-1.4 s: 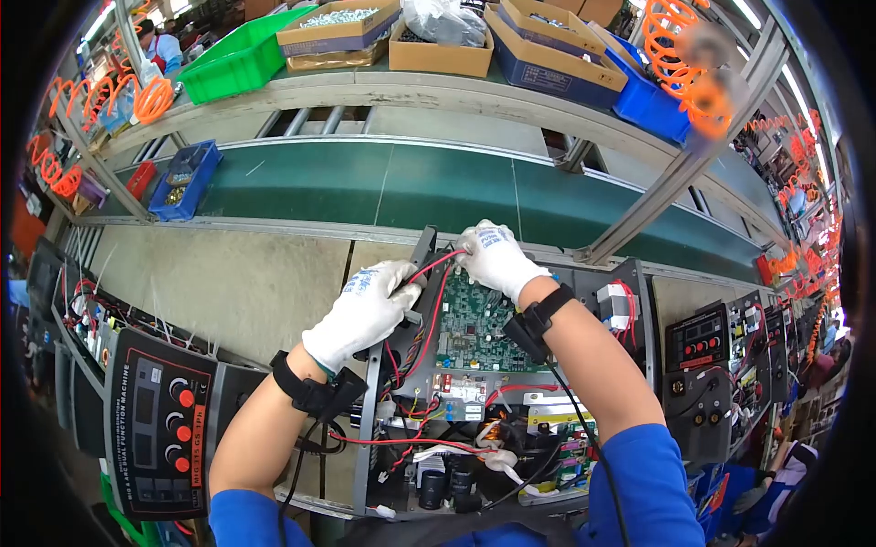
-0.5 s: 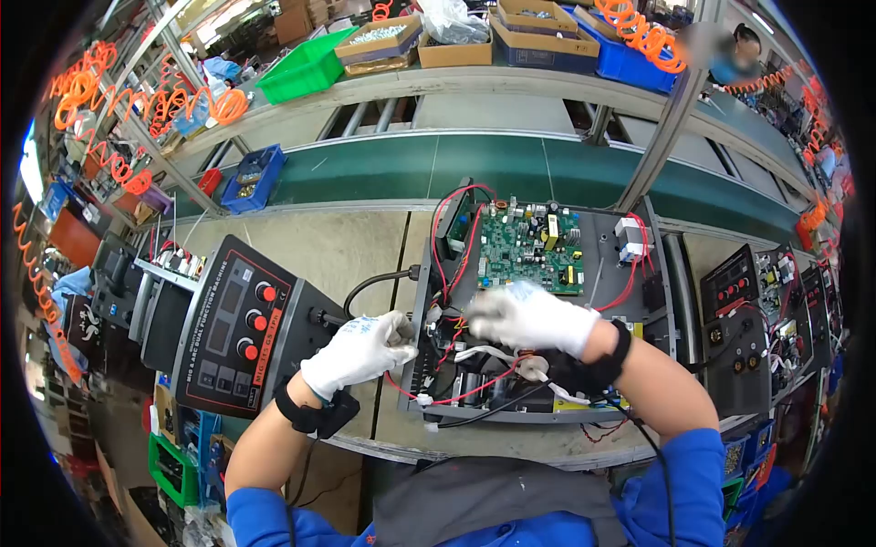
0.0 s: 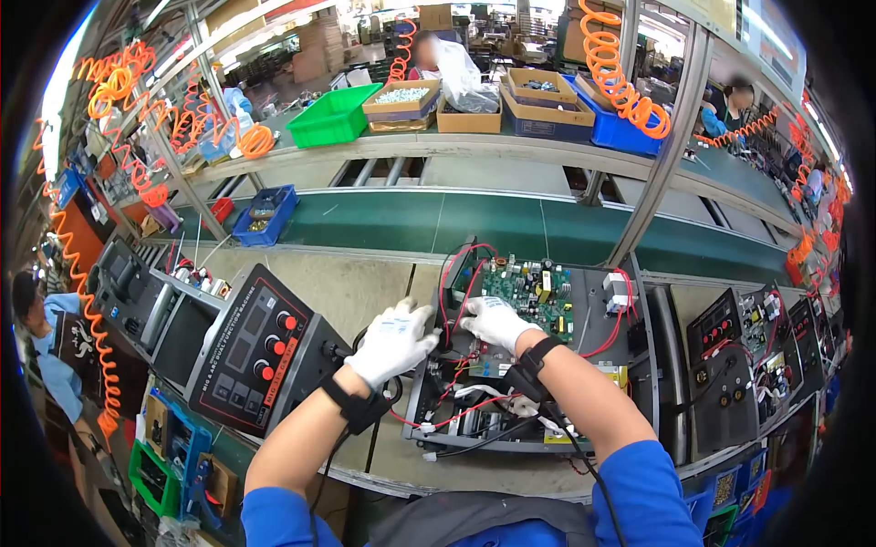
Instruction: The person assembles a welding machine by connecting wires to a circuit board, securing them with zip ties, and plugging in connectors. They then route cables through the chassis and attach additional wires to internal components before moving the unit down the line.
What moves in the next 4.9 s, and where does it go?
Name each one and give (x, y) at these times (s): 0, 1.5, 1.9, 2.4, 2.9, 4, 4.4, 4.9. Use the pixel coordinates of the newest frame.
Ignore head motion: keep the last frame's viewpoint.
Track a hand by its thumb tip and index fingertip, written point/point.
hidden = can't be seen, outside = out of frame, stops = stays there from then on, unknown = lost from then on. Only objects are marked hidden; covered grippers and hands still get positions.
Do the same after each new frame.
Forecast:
red wire pair: (452, 256) (452, 256) (452, 256) (452, 256) (452, 256) (452, 256) (468, 327) (465, 334)
left hand: (431, 340)/(427, 312) (500, 324)/(503, 306) (507, 309)/(507, 297) (482, 287)/(474, 284) (486, 287)/(479, 285) (408, 338)/(409, 331) (485, 288)/(497, 265) (505, 299)/(507, 295)
right hand: (463, 323)/(467, 319) (510, 303)/(507, 296) (520, 297)/(519, 304) (588, 282)/(578, 283) (588, 285)/(577, 284) (446, 360)/(445, 350) (498, 294)/(497, 276) (517, 302)/(519, 294)

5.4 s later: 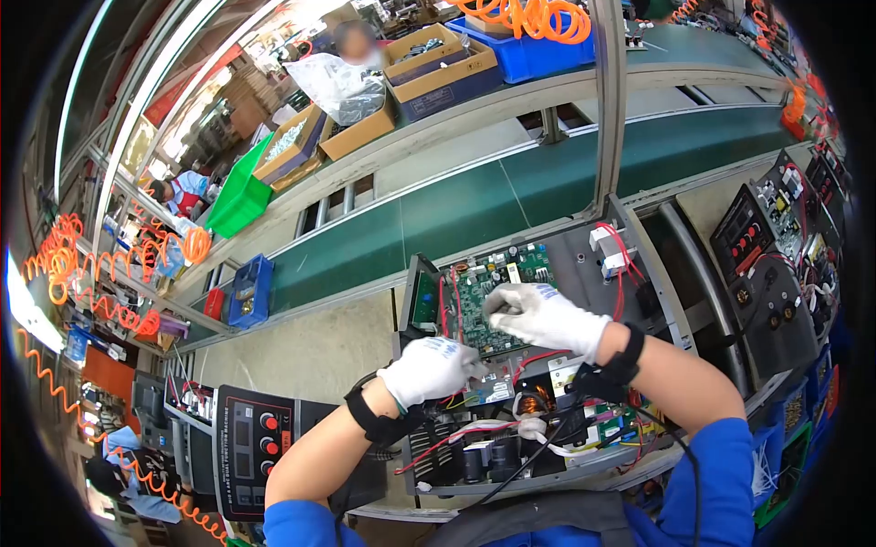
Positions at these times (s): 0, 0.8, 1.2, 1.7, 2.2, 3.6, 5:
red wire pair: (449, 401) (418, 371) (420, 370) (419, 374) (420, 371) (418, 381) (418, 381)
long red and black wire with white connector: (449, 438) (449, 438) (449, 438) (449, 438) (449, 438) (455, 433) (465, 388)
left hand: (466, 362)/(465, 361) (467, 337)/(432, 346) (459, 337)/(438, 340) (458, 334)/(438, 340) (455, 334)/(438, 344) (417, 499)/(404, 470) (432, 450)/(429, 406)
right hand: (493, 320)/(492, 315) (549, 301)/(542, 300) (548, 302)/(543, 302) (546, 299)/(537, 296) (544, 293)/(535, 292) (521, 315)/(510, 307) (452, 430)/(466, 417)

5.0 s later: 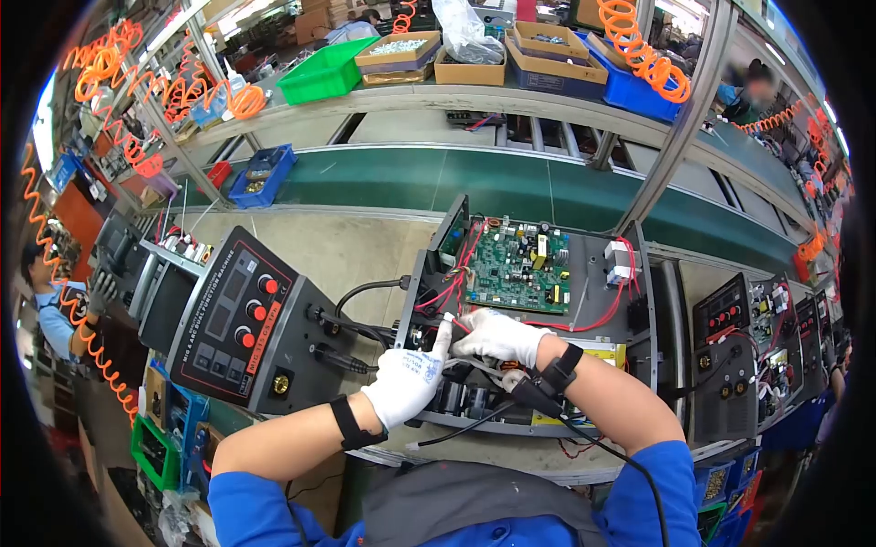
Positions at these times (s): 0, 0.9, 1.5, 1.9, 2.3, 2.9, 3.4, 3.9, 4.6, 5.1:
long red and black wire with white connector: (465, 327) (504, 301) (581, 335) (584, 344) (587, 345) (586, 337) (597, 345) (575, 347) (533, 308) (510, 280)
left hand: (426, 369)/(441, 324) (469, 342)/(468, 320) (490, 293)/(473, 290) (486, 294)/(470, 292) (490, 293)/(474, 290) (487, 295)/(473, 291) (497, 293)/(490, 289) (530, 283)/(529, 271) (480, 227)/(483, 237) (462, 244)/(462, 229)
right hand: (456, 353)/(467, 348) (489, 315)/(486, 307) (581, 269)/(567, 260) (578, 271)/(563, 262) (581, 269)/(566, 261) (590, 260)/(573, 255) (588, 267)/(572, 258) (548, 283)/(539, 277) (496, 236)/(490, 221) (476, 234)/(476, 237)

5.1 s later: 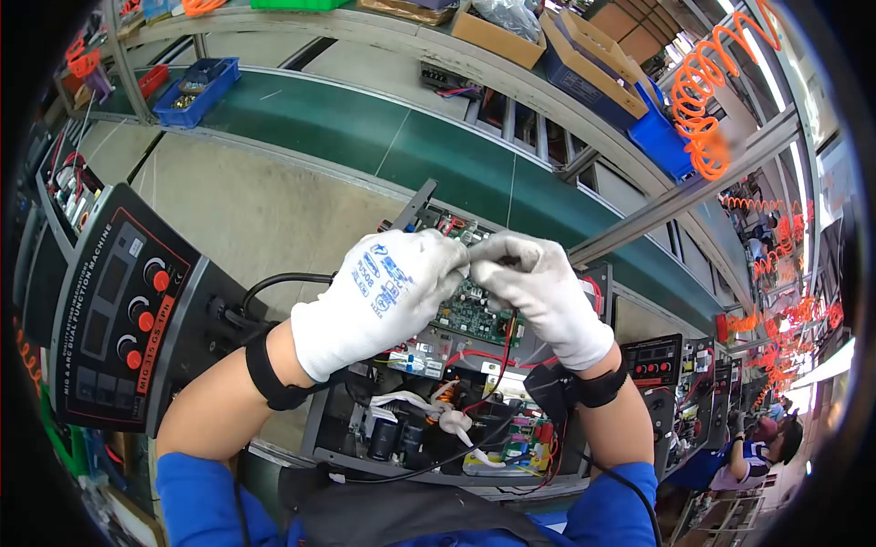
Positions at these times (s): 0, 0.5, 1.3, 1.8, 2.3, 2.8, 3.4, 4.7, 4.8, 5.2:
long red and black wire with white connector: (506, 349) (480, 385) (501, 378) (525, 385) stops
black cable with white connector: (445, 462) (445, 462) (419, 466) (440, 443) (452, 343) (416, 319) (395, 322) (435, 320) (432, 323) (515, 326)
left hand: (448, 278)/(454, 257) (326, 415)/(324, 402) (319, 460)/(311, 449) (347, 503)/(354, 507) (355, 448)/(356, 430) (353, 427)/(355, 416) (359, 422)/(359, 408) (356, 425)/(357, 407) (357, 423)/(357, 407) (350, 437)/(350, 425)
right hand: (474, 272)/(467, 271) (471, 326)/(474, 322) (475, 331)/(474, 319) (390, 521)/(355, 500) (469, 288)/(483, 285) (457, 302)/(461, 296) (440, 310)/(442, 308) (425, 308)/(429, 300) (422, 308)/(425, 302) (537, 337)/(537, 307)

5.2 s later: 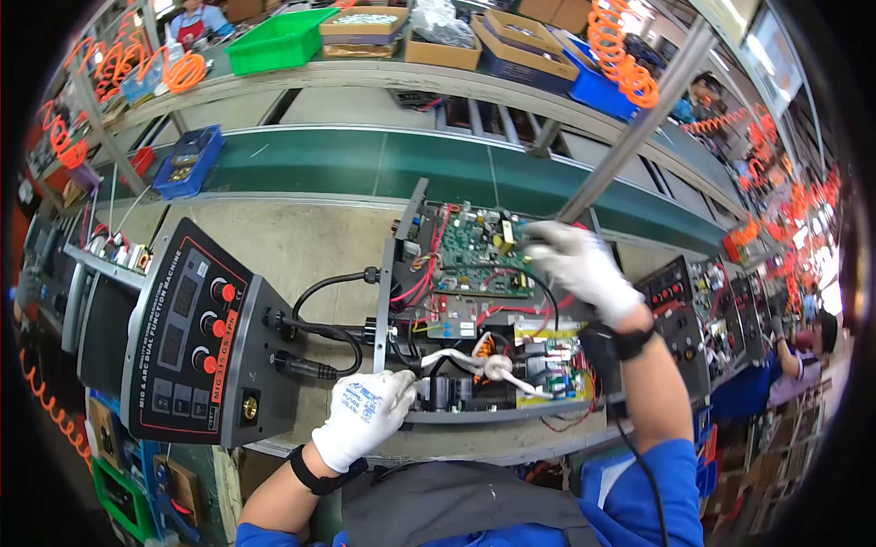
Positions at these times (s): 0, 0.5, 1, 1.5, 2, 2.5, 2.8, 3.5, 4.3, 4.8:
short twisted red and black wire: hidden hidden outside (615, 538) outside outside outside (580, 459) (332, 330) (394, 367)
yellow, red and black wire harness: hidden hidden hidden hidden outside outside outside (563, 473) (567, 330) (560, 332)
left hand: (410, 391)/(409, 381) (449, 423)/(439, 392) outside (619, 540)/(618, 538) outside outside outside (568, 480)/(562, 477) (348, 359)/(350, 348) (382, 386)/(379, 371)
right hand: (534, 260)/(529, 242) outside outside outside outside unknown

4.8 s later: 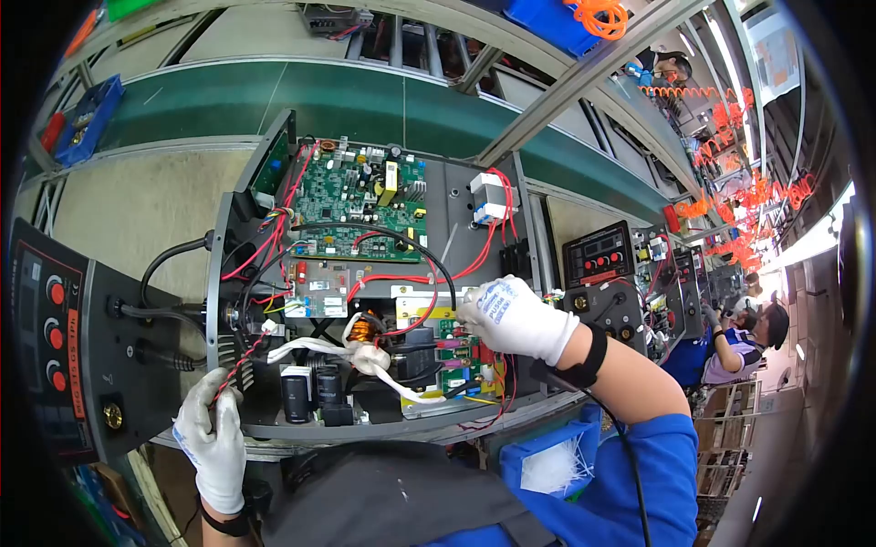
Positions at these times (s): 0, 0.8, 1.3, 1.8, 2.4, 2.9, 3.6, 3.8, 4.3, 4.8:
short twisted red and black wire: (235, 369) (197, 367) (406, 306) (234, 335) (233, 333) (223, 345) (343, 461) (299, 428) (326, 218) (318, 229)
yellow, red and black wire harness: (465, 309) (486, 311) (436, 307) (458, 276) (462, 274) (452, 267) (459, 264) stops
left hand: (223, 395)/(218, 375) (187, 412)/(194, 385) (406, 305)/(400, 289) (219, 372)/(217, 357) (220, 375)/(218, 357) (216, 377)/(216, 360) (335, 480)/(327, 460) (280, 451)/(262, 425) (256, 402)/(243, 383) (255, 405)/(246, 386)
right hand: (474, 327)/(471, 320) (532, 308)/(522, 285) (457, 319)/(458, 291) (436, 244)/(439, 237) (432, 240)/(436, 234) (428, 243)/(429, 236) (354, 476)/(343, 456) (323, 414)/(306, 393) (332, 246)/(337, 240) (340, 247)/(336, 235)

